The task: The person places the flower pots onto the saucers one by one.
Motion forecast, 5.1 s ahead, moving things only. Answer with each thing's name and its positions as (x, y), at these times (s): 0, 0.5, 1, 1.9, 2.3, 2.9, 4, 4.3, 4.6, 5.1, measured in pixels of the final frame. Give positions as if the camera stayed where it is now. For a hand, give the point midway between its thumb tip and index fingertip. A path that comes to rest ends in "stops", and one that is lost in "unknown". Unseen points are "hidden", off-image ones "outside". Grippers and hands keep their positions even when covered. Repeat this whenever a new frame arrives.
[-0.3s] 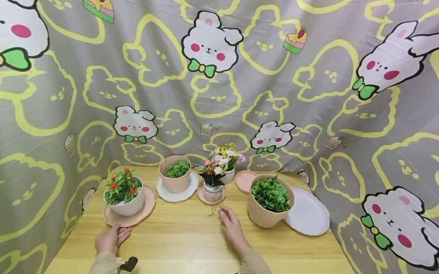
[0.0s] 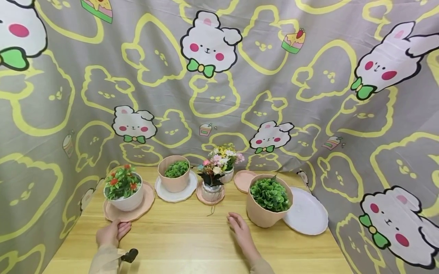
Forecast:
left hand: (118, 222) (121, 220) (127, 217) (177, 198) (201, 195) (229, 192) (252, 189) (251, 186) stops
right hand: (230, 217) (244, 220) (255, 224) (297, 225) (318, 222) (335, 225) (325, 232) stops

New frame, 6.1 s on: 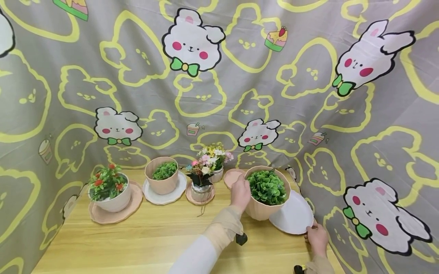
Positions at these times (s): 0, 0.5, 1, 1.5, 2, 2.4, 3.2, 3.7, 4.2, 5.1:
large pink pot with green leaves: (266, 193) (282, 199) (290, 200) (293, 202) (291, 202) (291, 202) (291, 202) (290, 199) (287, 190) (284, 179)
large white saucer: (291, 212) (288, 214) (288, 215) (287, 216) (286, 214) (285, 214) (285, 214) (284, 211) (281, 202) (280, 192)
left hand: (246, 177) (262, 181) (270, 183) (275, 184) (265, 184) (249, 192) (206, 209) (194, 219) (190, 223) (185, 225)
right hand: (313, 230) (311, 231) (310, 231) (311, 232) (312, 231) (311, 231) (303, 238) (298, 236) (294, 224) (292, 211)

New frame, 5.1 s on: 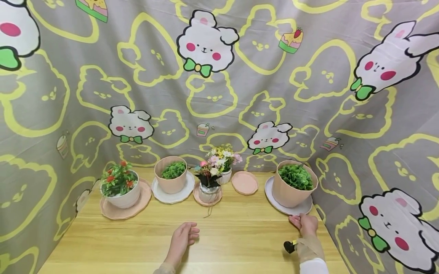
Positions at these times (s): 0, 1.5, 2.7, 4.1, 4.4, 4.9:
small pink saucer: (244, 183) (244, 183) (244, 185) (249, 195) (249, 197) (250, 199)
left hand: (192, 225) (208, 207) (232, 188) (227, 175) stops
right hand: (301, 217) (259, 197) (255, 195) (260, 207) (260, 209) (260, 211)

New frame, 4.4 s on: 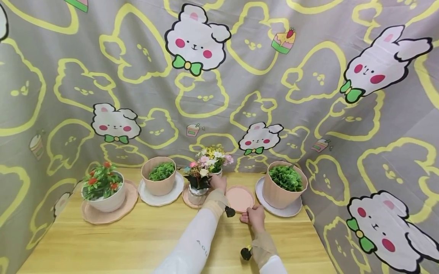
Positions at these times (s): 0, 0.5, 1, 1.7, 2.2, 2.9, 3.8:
small white pot with yellow and pink flowers: (214, 164) (214, 165) (214, 165) (222, 167) (231, 170) (242, 184) (243, 189)
left hand: (217, 176) (217, 174) (217, 174) (221, 173) (231, 174) (241, 190) (242, 196)

